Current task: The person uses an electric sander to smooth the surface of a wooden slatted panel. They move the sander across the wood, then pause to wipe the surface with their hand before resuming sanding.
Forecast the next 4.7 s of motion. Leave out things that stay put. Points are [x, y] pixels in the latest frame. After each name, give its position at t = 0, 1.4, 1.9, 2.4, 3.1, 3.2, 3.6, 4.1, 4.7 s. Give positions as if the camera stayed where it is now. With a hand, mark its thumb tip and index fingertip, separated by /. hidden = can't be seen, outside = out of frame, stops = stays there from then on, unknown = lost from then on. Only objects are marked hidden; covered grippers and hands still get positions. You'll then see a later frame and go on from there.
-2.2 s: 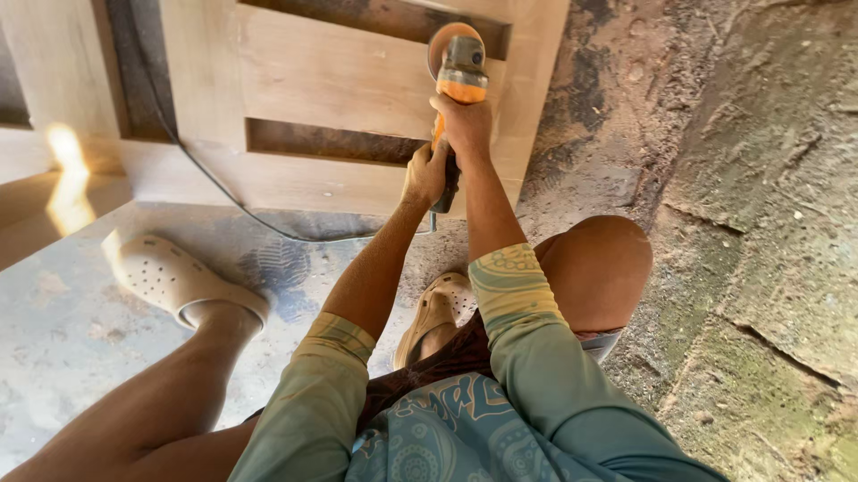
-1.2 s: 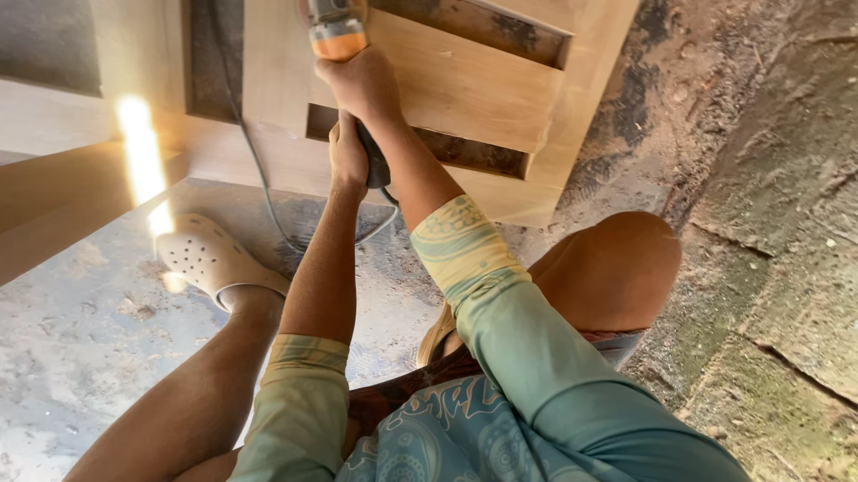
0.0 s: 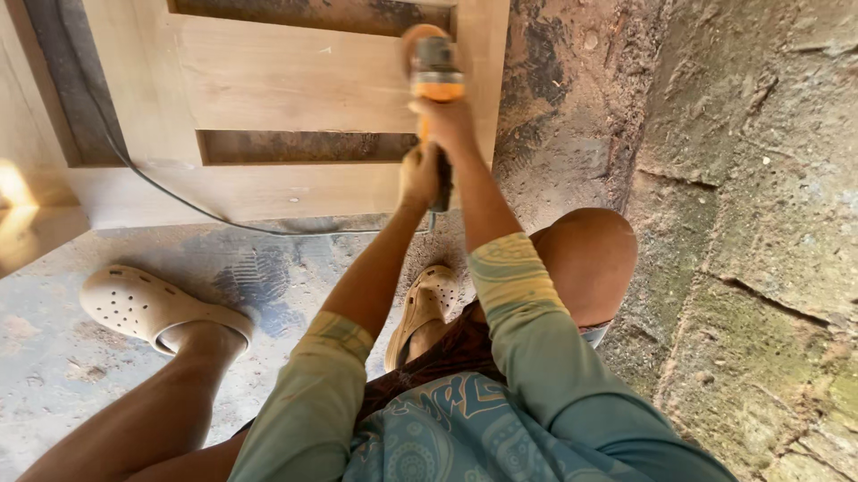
orange and black corded sander: [436, 102] [403, 168] [330, 159] [271, 168] [422, 164] [430, 162] [344, 162] [420, 162] [394, 159]
left hand: [433, 140]/[442, 155] [399, 201]/[405, 209] [328, 193]/[348, 204] [282, 201]/[313, 200] [415, 196]/[421, 206] [421, 193]/[424, 203] [344, 194]/[362, 204] [411, 191]/[415, 202] [384, 197]/[385, 198]
right hand: [414, 102]/[421, 100] [379, 171]/[385, 174] [299, 164]/[321, 160] [247, 176]/[278, 161] [401, 165]/[406, 167] [408, 162]/[413, 161] [325, 166]/[340, 166] [398, 159]/[403, 159] [372, 164]/[379, 162]

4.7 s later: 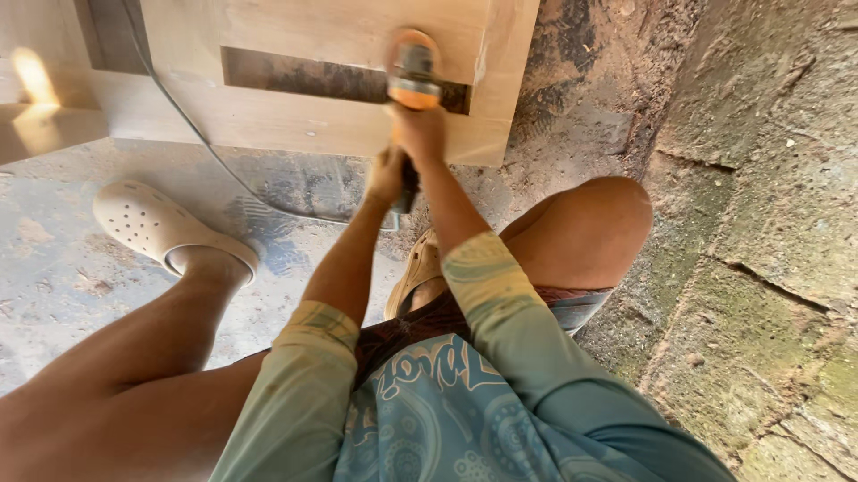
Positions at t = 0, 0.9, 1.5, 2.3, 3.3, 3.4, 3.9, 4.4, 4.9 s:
orange and black corded sander: [412, 107] [243, 68] [248, 50] [277, 52] [481, 65] [467, 60] outside [407, 42] [481, 54]
left hand: [397, 147]/[398, 150] [259, 118]/[287, 109] [262, 95]/[298, 101] [287, 98]/[317, 113] [469, 94]/[462, 109] [450, 92]/[455, 113] [248, 44]/[286, 55] [397, 77]/[414, 99] [469, 84]/[475, 109]
right hand: [389, 106]/[397, 107] [219, 80]/[249, 69] [230, 56]/[252, 55] [245, 59]/[270, 65] [457, 57]/[461, 60] [447, 50]/[452, 52] outside/[248, 5] [387, 38]/[399, 44] [461, 49]/[468, 50]

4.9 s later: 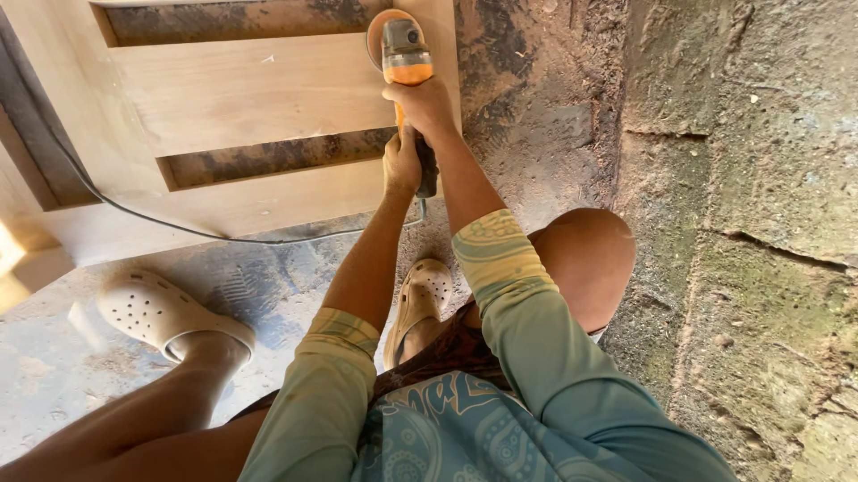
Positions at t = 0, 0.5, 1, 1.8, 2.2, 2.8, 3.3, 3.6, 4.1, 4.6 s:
orange and black corded sander: [412, 92] [438, 80] [425, 91] [423, 118] [361, 151] [343, 149] [520, 117] [531, 96] [423, 81] [473, 62]
left hand: [407, 123]/[423, 143] [431, 112]/[434, 128] [425, 125]/[436, 142] [413, 162]/[417, 167] [367, 185]/[388, 188] [350, 186]/[376, 193] [502, 148]/[491, 159] [515, 133]/[494, 136] [421, 191]/[416, 179] [23, 109]/outside
right hand: [389, 94]/[398, 92] [416, 79]/[421, 74] [409, 92]/[416, 90] [398, 123]/[409, 121] [347, 160]/[371, 144] [332, 161]/[351, 150] [500, 106]/[503, 111] [510, 85]/[514, 71] [405, 77]/[405, 66] [461, 44]/[457, 35]

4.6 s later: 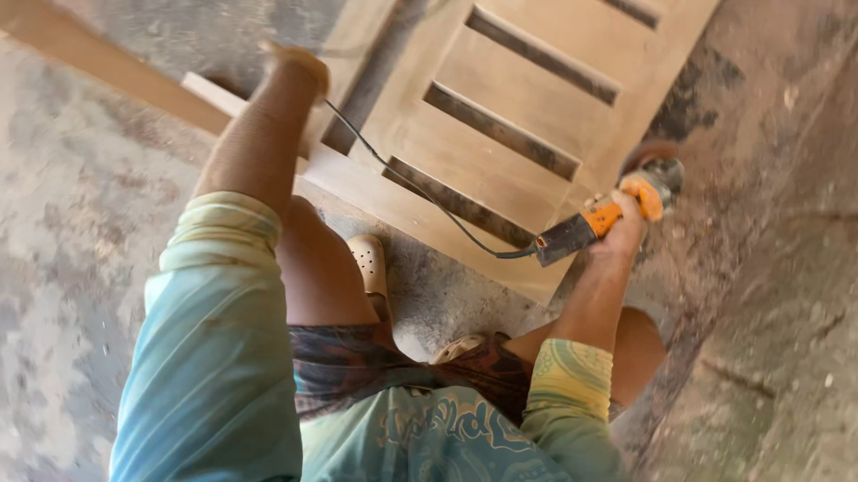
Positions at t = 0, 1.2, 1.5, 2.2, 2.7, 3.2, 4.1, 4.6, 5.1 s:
orange and black corded sander: [617, 210] [538, 148] [526, 143] [578, 167] [589, 169] [604, 185] [605, 168] [611, 146] [587, 130]
left hand: [376, 93]/[354, 85] [525, 152]/[526, 190] [507, 148]/[520, 176] [565, 173]/[568, 202] [578, 173]/[578, 205] [590, 183]/[579, 215] [587, 176]/[579, 203] [596, 154]/[588, 187] [567, 143]/[564, 174]
right hand: [616, 195]/[615, 192] [525, 138]/[530, 139] [514, 139]/[519, 144] [564, 161]/[568, 163] [575, 169]/[578, 169] [591, 173]/[594, 174] [589, 157]/[595, 154] [600, 132]/[603, 133] [574, 119]/[578, 119]

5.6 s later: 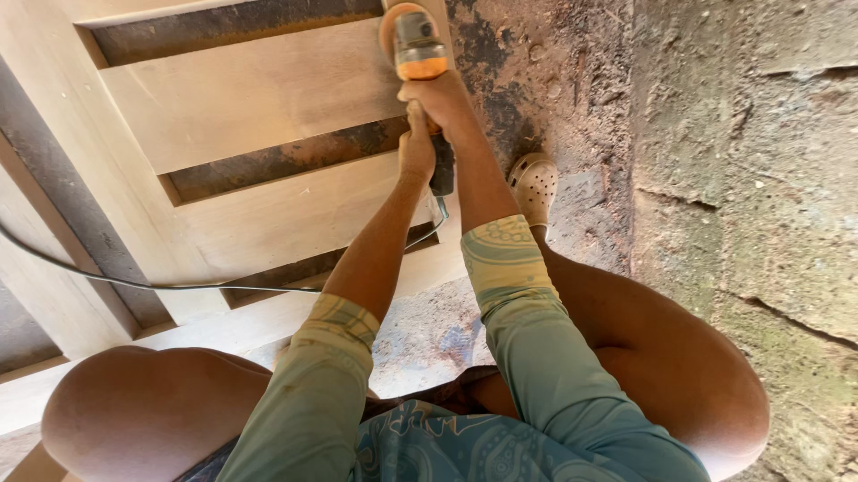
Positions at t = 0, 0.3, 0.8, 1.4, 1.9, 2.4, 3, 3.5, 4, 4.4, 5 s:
orange and black corded sander: [425, 86] [423, 93] [261, 109] [276, 113] [384, 71] [222, 91] [158, 126] [329, 98] [213, 117] [218, 125] [415, 121]
left hand: [417, 108]/[435, 130] [408, 105]/[428, 139] [250, 133]/[301, 149] [279, 139]/[323, 146] [373, 95]/[394, 114] [211, 115]/[270, 139] [153, 160]/[213, 149] [315, 121]/[349, 150] [205, 140]/[262, 139] [223, 159]/[266, 149] [409, 141]/[420, 161]
right hand: [405, 99]/[409, 93] [400, 88]/[403, 85] [233, 119]/[241, 112] [260, 132]/[270, 120] [356, 76]/[359, 68] [192, 109]/[197, 100] [142, 146]/[158, 135] [298, 110]/[303, 101] [191, 136]/[200, 119] [207, 145]/[224, 133] [393, 131]/[397, 122]

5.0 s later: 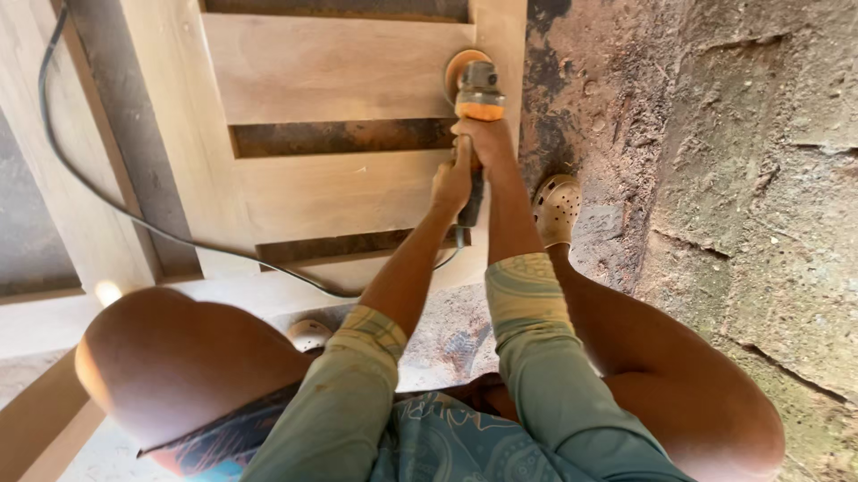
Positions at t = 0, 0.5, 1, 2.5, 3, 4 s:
orange and black corded sander: [475, 126] [347, 126] [287, 145] [488, 138] [434, 145] [391, 143]
left hand: [465, 142]/[465, 165] [333, 143]/[371, 169] [293, 168]/[338, 177] [479, 155]/[472, 156] [420, 162]/[432, 187] [378, 158]/[408, 183]
right hand: [457, 130]/[461, 123] [324, 134]/[328, 128] [269, 163]/[280, 158] [469, 140]/[472, 134] [413, 150]/[417, 146] [369, 145]/[376, 141]

